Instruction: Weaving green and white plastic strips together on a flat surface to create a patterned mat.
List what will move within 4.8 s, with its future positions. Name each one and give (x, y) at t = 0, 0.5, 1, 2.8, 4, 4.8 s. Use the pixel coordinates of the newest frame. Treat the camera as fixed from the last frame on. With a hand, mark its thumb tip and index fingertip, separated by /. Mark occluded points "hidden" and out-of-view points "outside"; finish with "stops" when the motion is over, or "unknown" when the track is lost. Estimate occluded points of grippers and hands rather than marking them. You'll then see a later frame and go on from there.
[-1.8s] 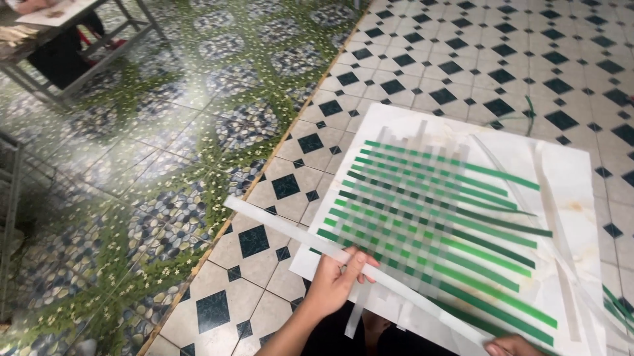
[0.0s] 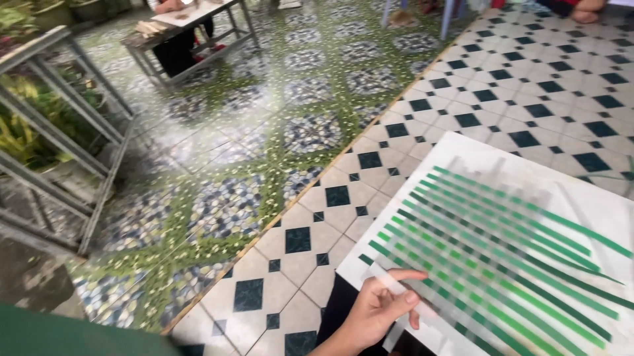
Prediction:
translucent white plastic strip: (436, 321) (451, 337) (488, 351) outside outside outside
left hand: (415, 294)/(427, 277) (382, 260)/(395, 253) (407, 288)/(413, 286) outside outside/(510, 324) (482, 349)/(508, 332)

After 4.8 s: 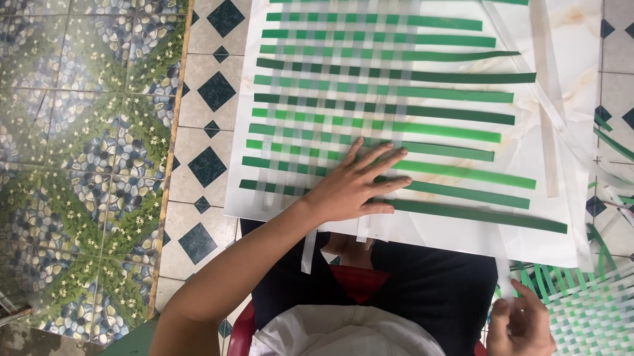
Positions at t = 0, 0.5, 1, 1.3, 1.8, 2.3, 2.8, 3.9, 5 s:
translucent white plastic strip: (506, 289) (504, 283) (514, 276) (498, 270) (440, 258) (448, 244) (450, 231) (429, 257) (426, 239)
left hand: (393, 210)/(411, 180) (392, 209)/(412, 181) (394, 208)/(413, 180) (393, 209)/(413, 181) (396, 212)/(407, 156) (420, 186)/(437, 155) (421, 184)/(437, 158) (422, 188)/(427, 150) (426, 150)/(431, 107)
right hand: (502, 299)/(512, 287) (501, 290)/(514, 271) (510, 289)/(522, 273) (498, 286)/(505, 261) (438, 257)/(447, 248) (445, 252)/(452, 260) (447, 241)/(457, 247) (434, 287)/(434, 259) (428, 275)/(431, 257)

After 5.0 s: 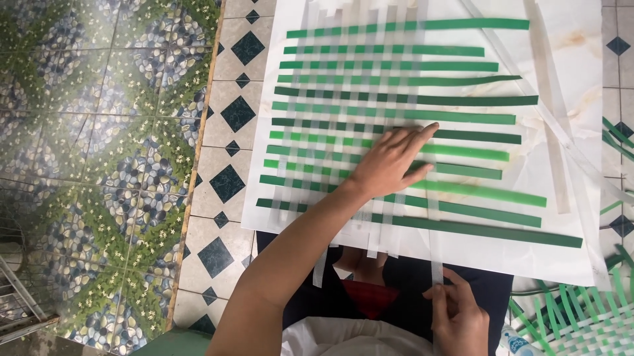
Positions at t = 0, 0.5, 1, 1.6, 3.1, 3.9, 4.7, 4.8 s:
translucent white plastic strip: (436, 252) (436, 248) (433, 247) (433, 243) (432, 239) (433, 231) (434, 223) (435, 219)
left hand: (433, 165)/(435, 125) (441, 171)/(439, 116) (439, 178)/(436, 111) (436, 173)/(438, 116) (443, 164)/(432, 112) (449, 161)/(437, 96) (453, 160)/(445, 92) (459, 158)/(449, 88)
right hand: (439, 288)/(441, 271) (437, 288)/(441, 274) (433, 285)/(439, 272) (431, 284)/(438, 269) (432, 284)/(428, 280) (432, 278)/(429, 276) (432, 277)/(430, 283) (433, 276)/(430, 283)

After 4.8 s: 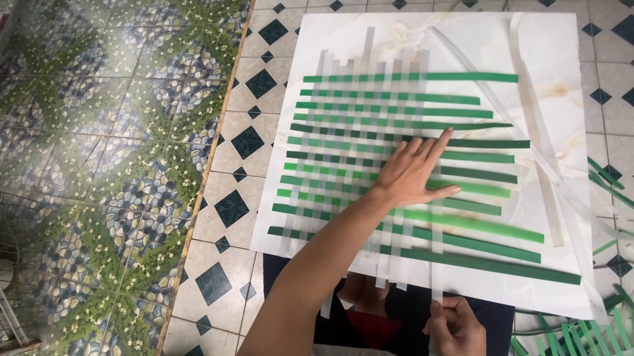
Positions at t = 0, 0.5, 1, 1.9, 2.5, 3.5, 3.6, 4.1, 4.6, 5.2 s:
translucent white plastic strip: (437, 247) (436, 242) (436, 241) (434, 241) (432, 238) (434, 236) (434, 236) (433, 233) (437, 232) (439, 237)
left hand: (459, 190)/(448, 128) (479, 177)/(442, 121) (475, 181)/(446, 132) (449, 189)/(437, 120) (452, 189)/(442, 108) (463, 108)/(435, 107) (464, 110)/(435, 107) (463, 108)/(440, 104) (461, 107)/(436, 105) (443, 167)/(443, 140)

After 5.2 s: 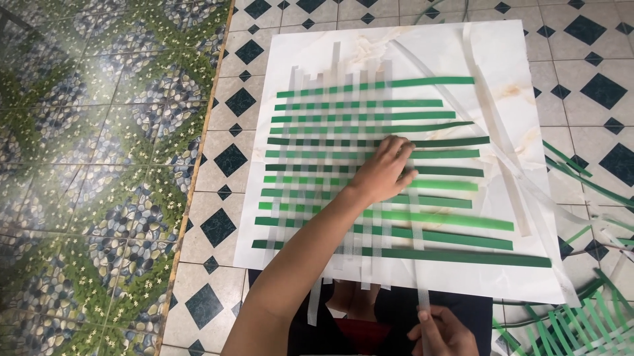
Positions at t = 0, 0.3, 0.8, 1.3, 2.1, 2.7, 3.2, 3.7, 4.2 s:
translucent white plastic strip: (418, 239) (413, 237) (409, 238) (408, 237) (409, 221) (407, 215) (405, 211) (406, 205) (407, 204)
left hand: (415, 171)/(413, 146) (420, 181)/(412, 150) (417, 175)/(406, 146) (421, 179)/(404, 143) (422, 147)/(412, 96) (431, 157)/(416, 92) (432, 161)/(419, 89) (428, 161)/(415, 87) (428, 161)/(413, 86)
right hand: (424, 308)/(416, 312) (424, 309)/(410, 307) (416, 311)/(403, 322) (415, 303)/(401, 310) (417, 298)/(406, 311) unknown

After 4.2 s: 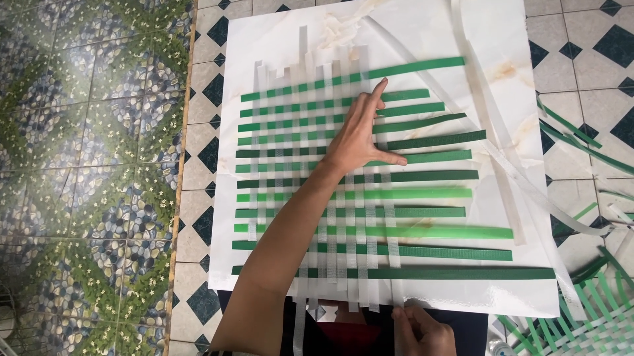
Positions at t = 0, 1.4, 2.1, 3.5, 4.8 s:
translucent white plastic strip: (388, 210) (390, 209) (388, 199) (388, 188) (386, 185)
left hand: (407, 167)/(384, 82) (410, 144)/(363, 73) (413, 107)/(376, 47) (378, 44)/(369, 31) (376, 47)/(366, 33)
right hand: (398, 312)/(399, 331) (401, 312)/(396, 337) (396, 307)/(388, 326) (396, 302)/(395, 325) (401, 297)/(394, 313)

